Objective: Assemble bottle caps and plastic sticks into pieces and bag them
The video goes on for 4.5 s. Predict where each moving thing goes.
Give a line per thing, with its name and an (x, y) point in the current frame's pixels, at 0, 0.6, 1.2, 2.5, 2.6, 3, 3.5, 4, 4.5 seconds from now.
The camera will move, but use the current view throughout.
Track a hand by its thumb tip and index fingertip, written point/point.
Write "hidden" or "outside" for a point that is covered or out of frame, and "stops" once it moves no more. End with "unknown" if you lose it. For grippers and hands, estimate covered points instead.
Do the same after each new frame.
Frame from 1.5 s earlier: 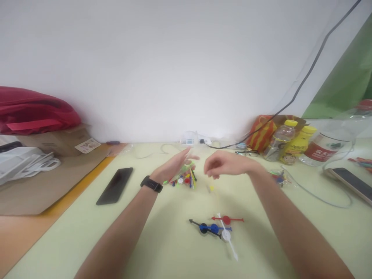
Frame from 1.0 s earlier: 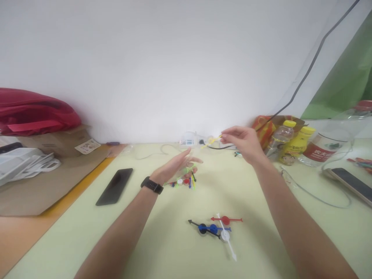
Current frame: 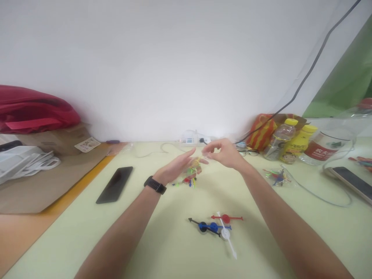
clear plastic bag: (196, 157) (196, 157) (190, 156) (205, 164) (206, 164) (209, 172) (211, 172) (210, 170) (199, 156)
white cap-and-stick piece: (226, 233) (226, 233) (226, 233) (232, 178) (233, 170) (226, 139) (224, 150) (212, 156) hidden
left hand: (196, 148)/(206, 166) (196, 149)/(205, 164) (188, 146)/(196, 159) (202, 162)/(201, 166) (203, 165)/(201, 168) (206, 171)/(203, 173) (208, 172)/(207, 171) (209, 169)/(210, 167) (196, 149)/(199, 151)
right hand: (207, 155)/(204, 155) (210, 149)/(209, 152) (221, 223)/(216, 217) (242, 173)/(238, 173) (246, 166)/(242, 166) (237, 139)/(237, 141) (232, 143)/(228, 143) (222, 145)/(218, 145) (221, 185)/(220, 183)

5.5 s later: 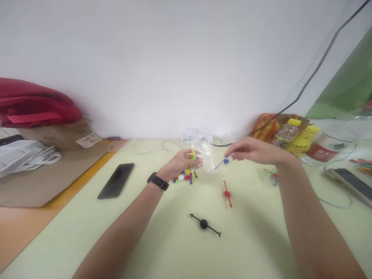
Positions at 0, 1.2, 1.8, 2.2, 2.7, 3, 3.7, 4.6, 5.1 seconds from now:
clear plastic bag: (202, 155) (210, 166) (200, 150) (203, 156) (212, 169) (212, 169) (192, 146) (201, 160) (207, 163)
yellow cap-and-stick piece: (192, 153) (200, 159) (190, 151) (194, 154) (200, 164) (201, 165) (185, 149) (197, 159) (201, 163)
blue cap-and-stick piece: (226, 161) (214, 172) (205, 161) (205, 165) (208, 179) (209, 181) hidden hidden hidden
red cap-and-stick piece: (227, 195) (227, 195) (228, 191) (235, 146) (225, 148) (225, 155) (192, 145) (206, 163) (210, 166)
black cap-and-stick piece: (203, 224) (203, 224) (203, 224) (203, 224) (203, 224) (203, 224) (203, 224) (210, 139) (212, 157)
left hand: (204, 163)/(202, 157) (209, 173)/(209, 163) (204, 157)/(202, 154) (207, 164)/(204, 159) (209, 178)/(211, 169) (210, 178)/(211, 169) (199, 151)/(200, 148) (209, 168)/(208, 160) (213, 172)/(211, 161)
right hand: (232, 159)/(227, 160) (229, 139)/(228, 140) (223, 185)/(221, 183) (240, 142)/(240, 139) (230, 144)/(230, 143) (232, 149)/(228, 148) (218, 156)/(217, 158) (217, 137)/(214, 136) (221, 140)/(218, 140)

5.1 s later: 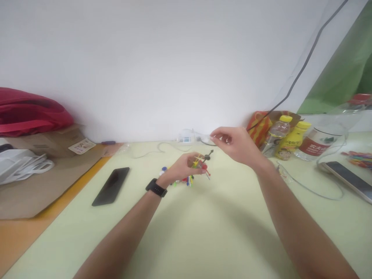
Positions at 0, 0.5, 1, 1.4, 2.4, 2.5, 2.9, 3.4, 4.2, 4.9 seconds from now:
clear plastic bag: (202, 164) (207, 168) (214, 189) (211, 197) (212, 201) (211, 202) (213, 196) (207, 203) (204, 211) (203, 209)
yellow cap-and-stick piece: (196, 164) (201, 168) (208, 191) (204, 198) (205, 197) (205, 197) (205, 197) (198, 207) (196, 215) (194, 212)
blue cap-and-stick piece: hidden hidden hidden hidden hidden hidden (219, 206) (213, 213) (211, 223) (209, 219)
red cap-and-stick piece: (205, 167) (211, 172) (222, 198) (218, 205) (214, 208) (212, 208) (215, 205) (208, 213) (207, 220) (204, 217)
black cap-and-stick piece: (207, 157) (211, 164) (219, 186) (217, 193) (216, 199) (215, 200) (220, 194) (214, 203) (212, 210) (209, 207)
left hand: (208, 172)/(206, 162) (213, 178)/(213, 167) (228, 209)/(226, 193) (219, 207)/(217, 201) (216, 201)/(220, 203) (214, 199)/(218, 199) (215, 209)/(216, 198) (202, 185)/(201, 181) (197, 187)/(199, 179) (199, 185)/(198, 179)
right hand: (214, 140)/(212, 140) (217, 138)/(216, 142) (240, 143)/(236, 145) (225, 174)/(216, 168) (219, 184)/(215, 174) (216, 186)/(214, 177) (219, 177)/(219, 176) (215, 184)/(214, 182) (212, 189)/(209, 186) (213, 187)/(210, 187)

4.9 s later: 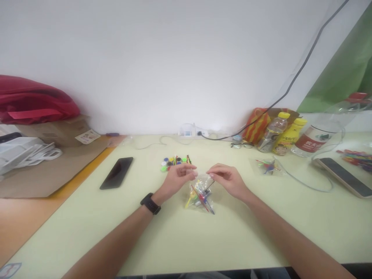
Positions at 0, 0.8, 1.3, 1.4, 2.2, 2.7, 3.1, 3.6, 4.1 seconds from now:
blue cap-and-stick piece: (205, 202) (207, 210) (208, 209) (207, 210) (208, 209) (210, 203) (209, 201) (208, 195) (208, 197)
red cap-and-stick piece: (201, 198) (202, 203) (203, 203) (202, 204) (202, 201) (205, 197) (204, 195) (202, 190) (205, 193)
left hand: (197, 173)/(197, 169) (200, 177)/(200, 179) (196, 175)/(198, 176) (198, 176)/(200, 175) (197, 178)/(197, 175) (195, 176)/(196, 174) (196, 177)/(196, 172) (194, 173)/(194, 172) (198, 177)/(198, 170)

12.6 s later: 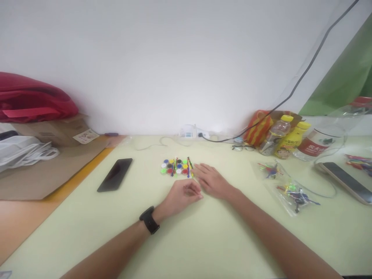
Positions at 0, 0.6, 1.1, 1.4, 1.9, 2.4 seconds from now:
yellow plastic stick: (190, 167) (190, 167) (190, 167) (190, 167) (190, 167) (208, 175)
yellow bottle cap: (185, 166) (185, 166) (185, 166) (185, 166) (192, 176) (200, 188)
left hand: (204, 197)/(200, 194) (189, 174)/(186, 171) (187, 177)/(189, 166) (189, 182)/(191, 170) (191, 180)/(194, 171) (196, 188)/(200, 188)
right hand: (201, 179)/(192, 171) (200, 184)/(190, 179) (197, 186)/(191, 179) (199, 184)/(193, 176) (213, 168)/(209, 161) (217, 171)/(222, 173)

